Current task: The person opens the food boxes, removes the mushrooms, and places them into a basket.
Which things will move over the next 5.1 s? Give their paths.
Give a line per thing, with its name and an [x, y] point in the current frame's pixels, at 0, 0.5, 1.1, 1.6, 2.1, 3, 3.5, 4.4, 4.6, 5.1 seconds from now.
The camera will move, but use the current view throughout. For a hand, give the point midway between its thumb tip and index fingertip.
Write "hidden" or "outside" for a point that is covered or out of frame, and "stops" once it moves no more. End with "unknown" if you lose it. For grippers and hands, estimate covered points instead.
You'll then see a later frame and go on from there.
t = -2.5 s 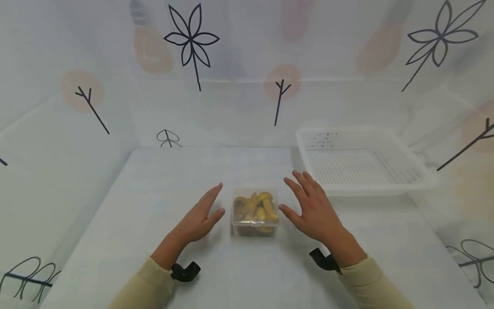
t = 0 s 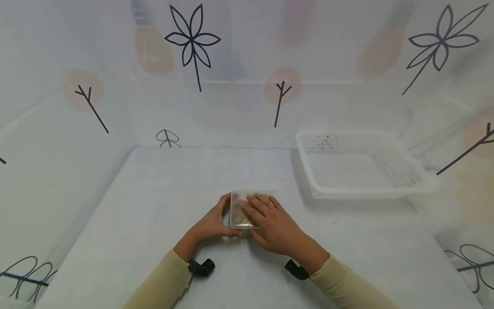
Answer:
clear plastic box lid: [253, 209] [253, 209] [252, 209] [251, 208] [251, 200] [252, 180] [253, 174] [252, 174] [252, 175] [251, 182]
right hand: [253, 218] [253, 219] [252, 220] [251, 220] [255, 214] [265, 174] [268, 161] [267, 161] [267, 161] [271, 162]

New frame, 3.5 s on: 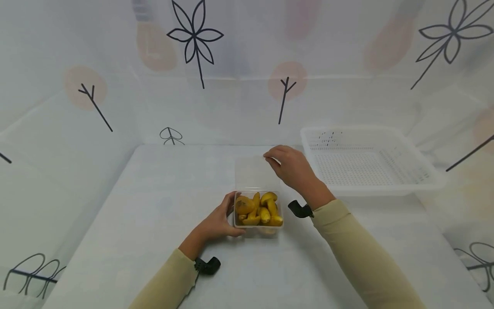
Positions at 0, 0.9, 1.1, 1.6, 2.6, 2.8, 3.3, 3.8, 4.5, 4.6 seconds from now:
yellow mushroom: [271, 203] [271, 203] [271, 203] [271, 203] [271, 203] [271, 203] [269, 204] [269, 205] [275, 194] [277, 191]
right hand: [273, 159] [271, 159] [271, 159] [276, 160] [275, 188] [272, 194] [272, 201] [271, 201] [280, 186] [282, 184]

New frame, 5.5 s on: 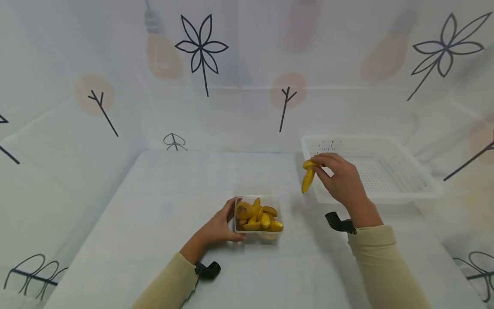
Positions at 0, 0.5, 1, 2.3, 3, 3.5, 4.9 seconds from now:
yellow mushroom: [309, 173] [329, 170] [337, 172] [336, 179] [332, 181] stops
right hand: [321, 166] [344, 160] [352, 162] [348, 174] [344, 172] [332, 172] [278, 186]

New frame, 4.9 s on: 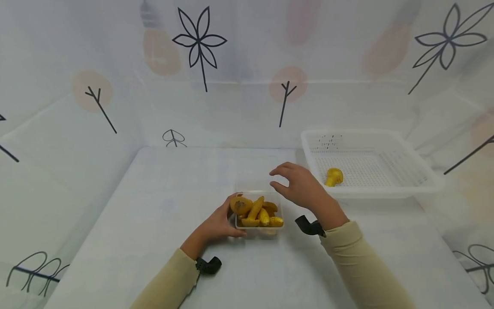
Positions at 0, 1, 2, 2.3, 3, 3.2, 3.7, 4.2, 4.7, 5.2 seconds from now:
brownish-yellow mushroom with large cap: [241, 205] [241, 205] [239, 206] [239, 206] [245, 201] [247, 199] [256, 190] [265, 181] [278, 172] [294, 166]
right hand: [278, 182] [252, 198] [240, 208] [242, 208] [248, 203] [251, 201] [258, 193] [268, 182] [283, 173] [301, 166]

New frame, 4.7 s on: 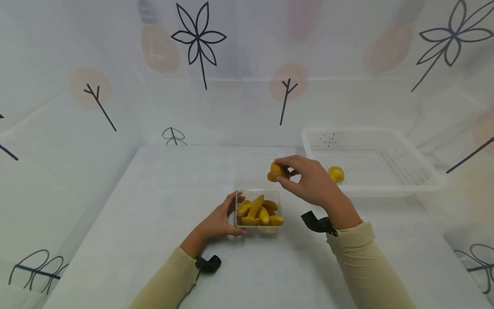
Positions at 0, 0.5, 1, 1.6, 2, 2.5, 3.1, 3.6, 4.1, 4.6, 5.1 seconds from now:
brownish-yellow mushroom with large cap: [278, 172] [294, 165] [310, 158] [330, 157] [339, 161] [347, 165] [349, 169] [351, 173] [340, 181] stops
right hand: [284, 172] [302, 165] [319, 158] [338, 156] [346, 160] [353, 164] [356, 167] [358, 170] [354, 169] [342, 166] [322, 168]

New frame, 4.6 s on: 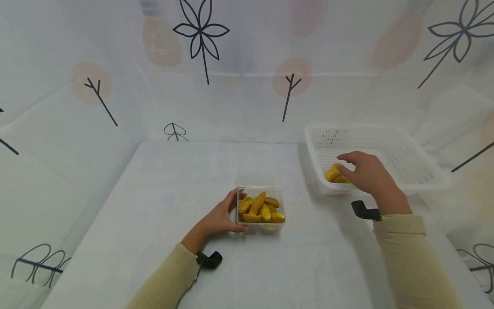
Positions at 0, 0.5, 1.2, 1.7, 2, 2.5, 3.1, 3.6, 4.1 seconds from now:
right hand: [345, 164] [326, 166] [297, 176] [283, 182] [276, 187] [267, 197] [265, 204] [265, 204] [269, 199]

